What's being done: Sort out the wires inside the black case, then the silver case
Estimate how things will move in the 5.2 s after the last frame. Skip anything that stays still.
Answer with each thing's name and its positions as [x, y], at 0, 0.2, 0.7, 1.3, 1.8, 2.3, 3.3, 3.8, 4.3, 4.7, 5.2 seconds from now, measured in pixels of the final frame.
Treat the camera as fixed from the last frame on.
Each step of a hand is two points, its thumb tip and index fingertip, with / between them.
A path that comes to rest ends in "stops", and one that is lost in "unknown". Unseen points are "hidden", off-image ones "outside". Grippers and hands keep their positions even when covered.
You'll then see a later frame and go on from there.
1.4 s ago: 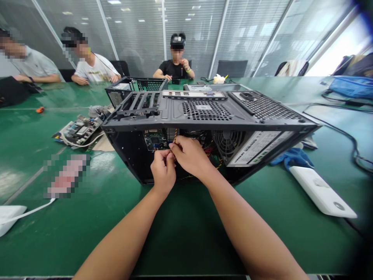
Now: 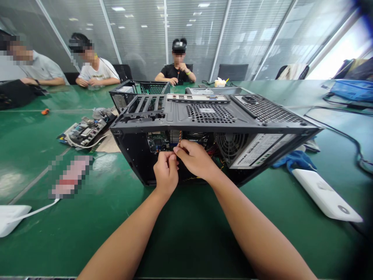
left hand: [173, 155]/[175, 157] [172, 154]/[174, 156] [174, 155]/[175, 157] [175, 155]/[177, 157] [175, 154]/[177, 158] [174, 154]/[177, 158] [173, 154]/[177, 158] [180, 159]/[178, 159] [178, 158]/[177, 159] [176, 157]/[177, 159] [175, 157]/[177, 160]

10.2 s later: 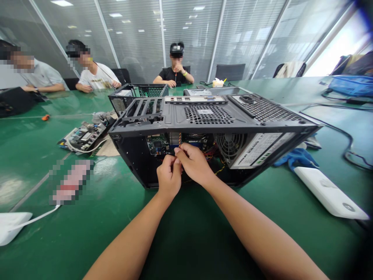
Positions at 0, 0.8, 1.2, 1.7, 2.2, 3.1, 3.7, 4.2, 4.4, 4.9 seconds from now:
left hand: [179, 159]/[178, 166] [179, 160]/[179, 166] [179, 160]/[179, 167] [179, 160]/[180, 167] [178, 159]/[180, 167] [178, 159]/[180, 169] [180, 160]/[183, 167] [180, 161]/[185, 161] [180, 160]/[186, 162] [177, 159]/[181, 169]

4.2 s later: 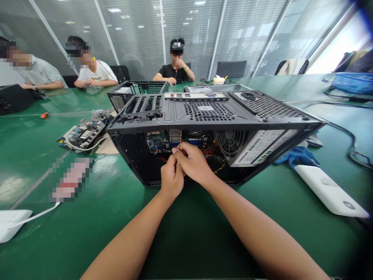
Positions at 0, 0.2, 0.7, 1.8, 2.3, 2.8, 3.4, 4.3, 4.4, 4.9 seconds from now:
left hand: [180, 159]/[185, 159] [180, 158]/[186, 160] [177, 157]/[181, 167] [178, 158]/[183, 163] [179, 159]/[184, 163] [177, 156]/[181, 169] [175, 157]/[177, 163] [175, 158]/[172, 154] [176, 158]/[172, 154] [174, 157]/[176, 160]

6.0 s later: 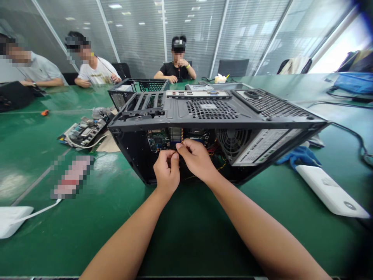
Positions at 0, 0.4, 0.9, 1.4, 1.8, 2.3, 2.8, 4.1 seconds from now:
left hand: [176, 154]/[176, 156] [173, 153]/[178, 159] [178, 156]/[179, 159] [178, 156]/[182, 164] [178, 156]/[182, 165] [177, 155]/[181, 166] [176, 154]/[181, 166] [184, 158]/[186, 168]

